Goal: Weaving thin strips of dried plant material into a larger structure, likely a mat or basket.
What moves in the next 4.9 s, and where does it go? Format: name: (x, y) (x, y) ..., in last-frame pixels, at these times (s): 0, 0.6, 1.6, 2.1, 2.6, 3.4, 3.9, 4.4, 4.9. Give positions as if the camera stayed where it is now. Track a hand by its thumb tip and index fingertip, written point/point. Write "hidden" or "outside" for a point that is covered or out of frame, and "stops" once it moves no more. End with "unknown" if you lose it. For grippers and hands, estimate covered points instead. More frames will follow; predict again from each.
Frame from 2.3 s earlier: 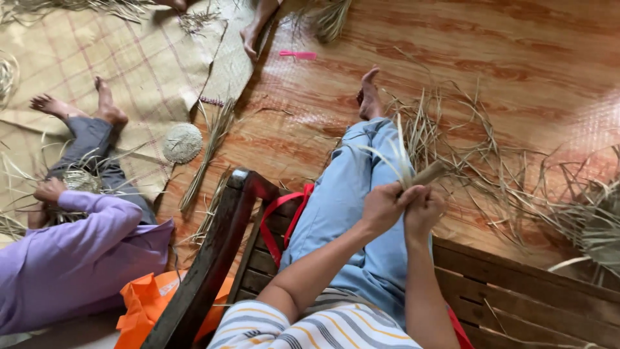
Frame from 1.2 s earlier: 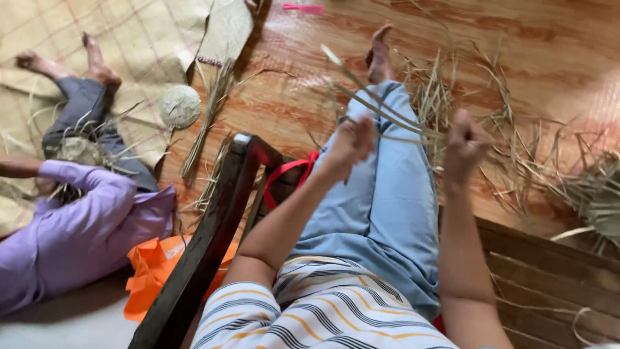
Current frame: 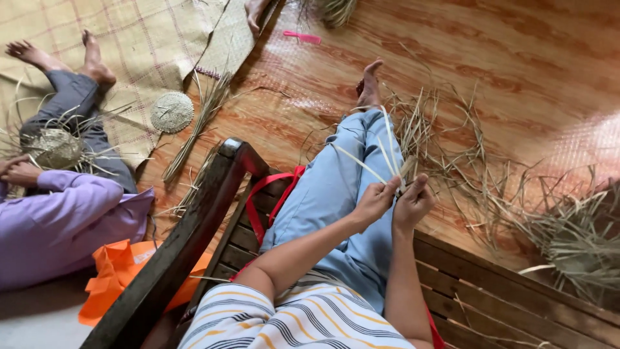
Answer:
flat bamboo scraper: (403, 174) (408, 173) (416, 169) (408, 165) (391, 172) (398, 152) (390, 149) (381, 147) (328, 151)
bunch of dried leaf strips: (389, 163) (390, 159) (387, 159) (424, 184) (384, 137) (399, 174) (396, 137) (379, 168) (401, 151)
left hand: (397, 174)/(387, 204) (404, 179)/(393, 201) (417, 175)/(392, 196) (408, 163)/(377, 191) (389, 168)/(381, 187) (394, 155)/(371, 180) (395, 186)/(389, 187) (379, 146)/(365, 170) (332, 122)/(341, 145)
right hand: (426, 175)/(406, 193) (424, 174)/(406, 186) (431, 169)/(424, 190) (493, 186)/(483, 206) (434, 161)/(418, 172) (453, 177)/(446, 196) (470, 163)/(451, 183) (450, 196)/(441, 216) (477, 196)/(463, 217)

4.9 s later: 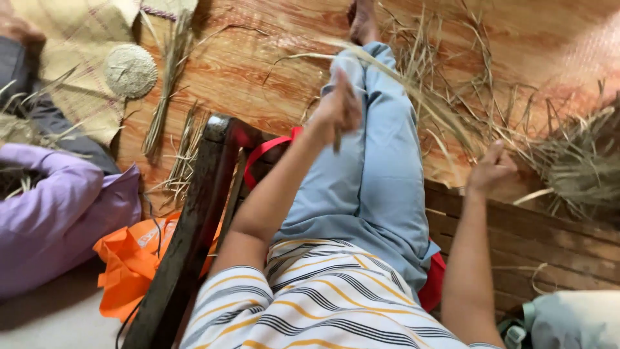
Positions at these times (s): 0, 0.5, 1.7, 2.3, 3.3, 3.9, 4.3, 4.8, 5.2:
flat bamboo scraper: (339, 111) (413, 161) (415, 104) (431, 165) (405, 144) (450, 138) (452, 116) (425, 145) (423, 138)
bunch of dried leaf strips: (417, 95) (398, 126) (404, 113) (416, 134) (448, 97) (424, 128) (430, 139) (397, 126) (404, 122)
left hand: (341, 75)/(353, 102) (414, 164)/(411, 168) (415, 115)/(405, 145) (435, 159)/(415, 186) (413, 150)/(408, 160) (447, 152)/(427, 172) (442, 123)/(413, 149) (418, 155)/(408, 178) (419, 144)/(406, 166)
right hand: (505, 142)/(488, 166) (455, 131)/(447, 156) (480, 146)/(468, 163) (467, 147)/(454, 163) (464, 133)/(463, 135) (461, 153)/(447, 159) (472, 168)/(464, 176) (439, 150)/(429, 162) (421, 157)/(414, 169)

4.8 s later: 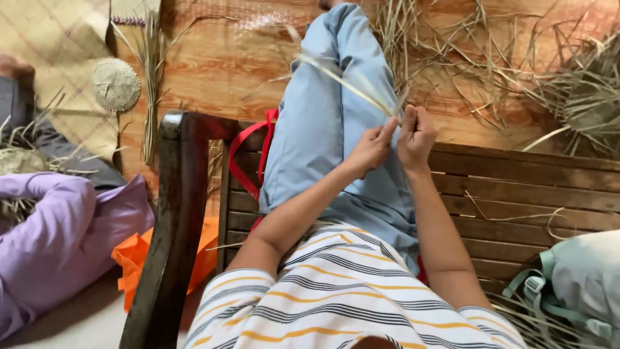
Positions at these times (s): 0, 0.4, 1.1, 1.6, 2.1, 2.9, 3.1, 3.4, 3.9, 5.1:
flat bamboo scraper: (398, 107) (393, 100) (262, 74) (375, 82) (343, 54) (402, 87) (391, 87) (385, 79) (355, 110) (295, 57)
bunch of dried leaf strips: (366, 92) (371, 87) (349, 91) (351, 92) (407, 109) (366, 92) (350, 98) (384, 108) (342, 61) (384, 91)
left hand: (393, 119)/(387, 144) (390, 107)/(381, 133) (264, 35)/(269, 67) (368, 91)/(361, 120) (331, 62)/(318, 95) (397, 106)/(380, 131) (384, 101)/(375, 132) (373, 91)/(360, 123) (355, 108)/(351, 125) (288, 56)/(278, 98)
right hand: (414, 109)/(407, 124) (395, 120)/(392, 133) (455, 143)/(453, 148) (397, 132)/(392, 146) (497, 145)/(491, 144) (405, 96)/(395, 113) (406, 82)/(401, 107) (446, 71)/(440, 98) (408, 51)/(399, 73) (489, 93)/(479, 109)

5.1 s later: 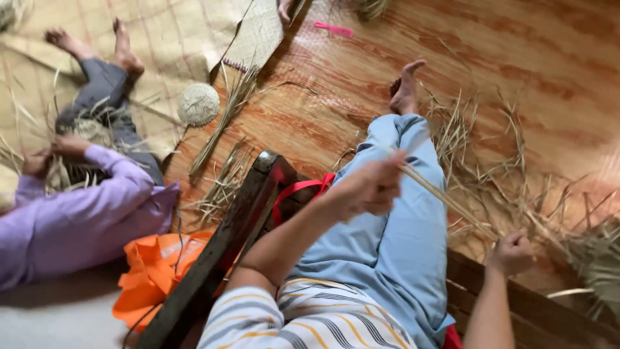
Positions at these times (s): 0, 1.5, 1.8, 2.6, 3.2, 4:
flat bamboo scraper: (407, 153) (452, 187) (458, 187) (466, 196) (472, 203) (422, 205)
bunch of dried leaf strips: (441, 196) (457, 171) (433, 175) (436, 178) (442, 189) (470, 206)
left hand: (402, 151)/(379, 175) (444, 202)/(426, 210) (451, 198)/(433, 214) (415, 189)/(404, 191) (464, 215)/(447, 228) (424, 203)/(415, 218)
right hand: (525, 231)/(512, 241) (531, 171)/(503, 187) (480, 193)/(457, 209) (507, 221)/(491, 231) (486, 210)/(470, 225) (518, 240)/(505, 247)

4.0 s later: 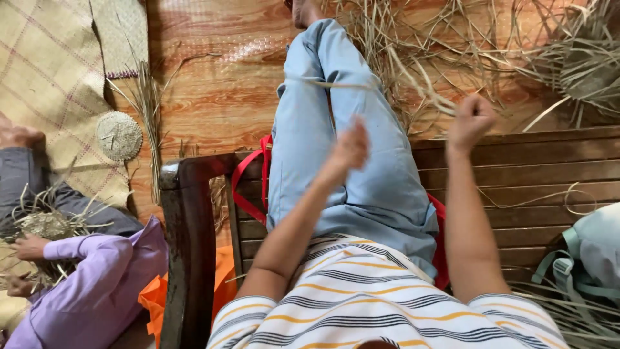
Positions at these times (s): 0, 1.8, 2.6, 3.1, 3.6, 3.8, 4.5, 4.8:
flat bamboo scraper: (356, 121) (272, 110) (408, 289) (366, 185) (338, 118) (366, 104) (329, 119) (325, 117)
bunch of dried leaf strips: (412, 89) (484, 118) (439, 129) (386, 103) (324, 85) (330, 108) (389, 130) (334, 87)
left hand: (356, 119)/(357, 138) (301, 136)/(269, 125) (310, 170)/(309, 151) (290, 186)/(289, 173) (341, 136)/(338, 155) (361, 118)/(360, 147) (311, 137)/(302, 161) (285, 126)/(294, 130)
right hand: (471, 96)/(462, 112) (536, 123)/(527, 134) (481, 130)/(477, 146) (398, 88)/(420, 94) (371, 67)/(362, 91) (378, 107)/(372, 127) (492, 92)/(481, 119) (413, 78)/(397, 104)

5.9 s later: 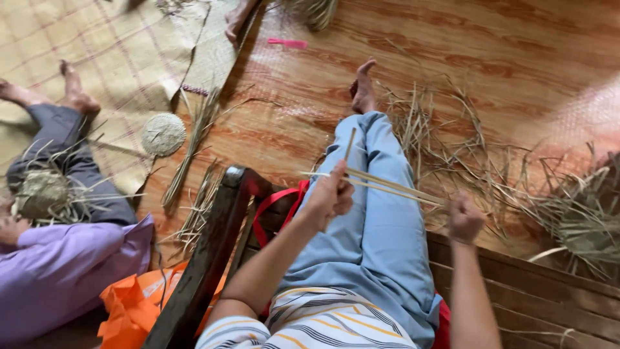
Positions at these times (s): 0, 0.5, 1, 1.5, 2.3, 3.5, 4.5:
flat bamboo scraper: (348, 151) (325, 154) (394, 168) (367, 161) (401, 166) (407, 174) (391, 178)
bunch of dried leaf strips: (387, 186) (378, 171) (369, 157) (389, 157) (375, 165) (379, 176) (368, 173)
left hand: (343, 158)/(340, 185) (329, 145)/(337, 161) (392, 171)/(393, 198) (362, 160)/(358, 177) (400, 177)/(394, 201) (405, 183)/(396, 208) (395, 184)/(385, 201)
right hand: (464, 194)/(460, 212) (454, 172)/(442, 184) (413, 177)/(412, 191) (429, 171)/(423, 185) (414, 162)/(412, 180) (425, 181)/(416, 199) (396, 187)/(394, 194)

